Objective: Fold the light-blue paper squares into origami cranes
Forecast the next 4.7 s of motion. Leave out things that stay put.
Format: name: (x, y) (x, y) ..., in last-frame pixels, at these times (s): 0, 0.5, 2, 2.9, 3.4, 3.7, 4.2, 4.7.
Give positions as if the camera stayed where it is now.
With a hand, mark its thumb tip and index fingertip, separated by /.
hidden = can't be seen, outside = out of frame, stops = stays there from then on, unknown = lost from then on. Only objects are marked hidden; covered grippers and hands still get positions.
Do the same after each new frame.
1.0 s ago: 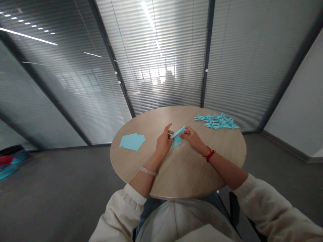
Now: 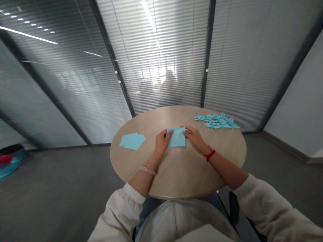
left hand: (173, 131)/(171, 137) (173, 131)/(174, 134) (168, 128)/(173, 130) (174, 132)/(175, 131) stops
right hand: (183, 133)/(180, 128) (183, 131)/(181, 127) (180, 139)/(173, 139) (178, 136)/(177, 131) (177, 138)/(178, 141) stops

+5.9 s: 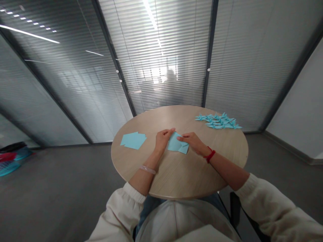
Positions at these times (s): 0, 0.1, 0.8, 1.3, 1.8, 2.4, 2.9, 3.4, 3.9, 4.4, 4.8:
left hand: (173, 129)/(174, 135) (179, 133)/(175, 135) (178, 133)/(174, 137) (177, 132)/(171, 138) (178, 133)/(176, 135) (178, 134)/(175, 133) (176, 133)/(169, 127) (176, 134)/(168, 128) (175, 132)/(168, 128) (176, 132)/(174, 133) (176, 132)/(176, 133)
right hand: (177, 139)/(178, 143) (177, 139)/(179, 143) (177, 139)/(178, 144) (178, 138)/(180, 143) (178, 138)/(180, 143) (179, 137)/(179, 139) stops

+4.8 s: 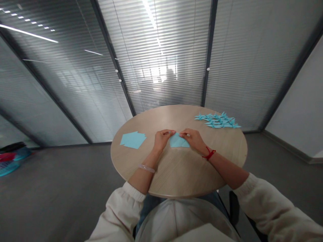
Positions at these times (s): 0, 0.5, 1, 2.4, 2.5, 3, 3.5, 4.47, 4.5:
partly folded light-blue origami paper: (178, 141) (180, 142) (180, 143) (179, 138) (179, 138) (181, 140) (180, 140) (174, 131) (174, 131)
right hand: (179, 134)/(179, 137) (179, 133)/(180, 137) (179, 134)/(179, 137) (184, 130)/(184, 133) (183, 131)/(183, 134) (185, 129)/(184, 132) (181, 134)/(181, 130) (179, 137)/(179, 137) (180, 136)/(179, 136)

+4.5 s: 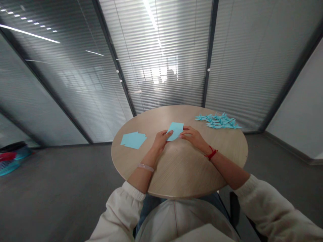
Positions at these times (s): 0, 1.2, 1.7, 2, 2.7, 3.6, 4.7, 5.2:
partly folded light-blue origami paper: (175, 131) (178, 134) (181, 136) (181, 133) (180, 138) stops
left hand: (174, 131)/(175, 132) (180, 137)/(180, 137) (182, 139)/(181, 139) (178, 136)/(175, 133) (177, 134)/(174, 128) (172, 128)/(174, 129) (170, 127)/(172, 130) (170, 127)/(171, 130)
right hand: (180, 136)/(179, 136) (181, 135)/(185, 128) (180, 136)/(182, 126) (182, 134)/(184, 125) (178, 140)/(179, 137) (179, 140)/(181, 139) stops

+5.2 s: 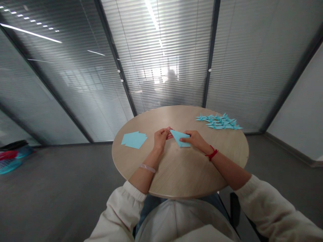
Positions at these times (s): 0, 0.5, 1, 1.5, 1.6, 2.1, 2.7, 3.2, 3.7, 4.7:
left hand: (170, 127)/(172, 130) (174, 129)/(174, 132) (175, 129)/(176, 131) (177, 131)/(176, 136) (177, 131)/(176, 135) (177, 132)/(175, 139) stops
right hand: (180, 140)/(183, 140) (180, 140)/(182, 140) (180, 139)/(181, 139) (179, 139)/(180, 138) (180, 139)/(180, 138) (179, 138)/(180, 138) (180, 137)/(181, 137) (181, 135)/(182, 136) (181, 137)/(180, 136) (181, 134)/(182, 133)

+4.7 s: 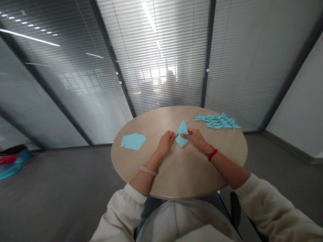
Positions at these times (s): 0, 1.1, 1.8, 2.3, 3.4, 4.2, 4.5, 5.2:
partly folded light-blue origami paper: (182, 134) (181, 136) (180, 139) (179, 142) (177, 148) (176, 138) stops
left hand: (177, 135)/(175, 141) (178, 135)/(176, 140) (177, 134)/(176, 139) (176, 133)/(175, 137) (173, 130)/(171, 137) (173, 131)/(172, 134) stops
right hand: (181, 135)/(181, 134) (180, 137)/(179, 136) (178, 141)/(177, 138) (177, 144)/(175, 142) (177, 150)/(174, 147) (179, 138)/(180, 128) (181, 139)/(179, 130) (181, 135)/(179, 130)

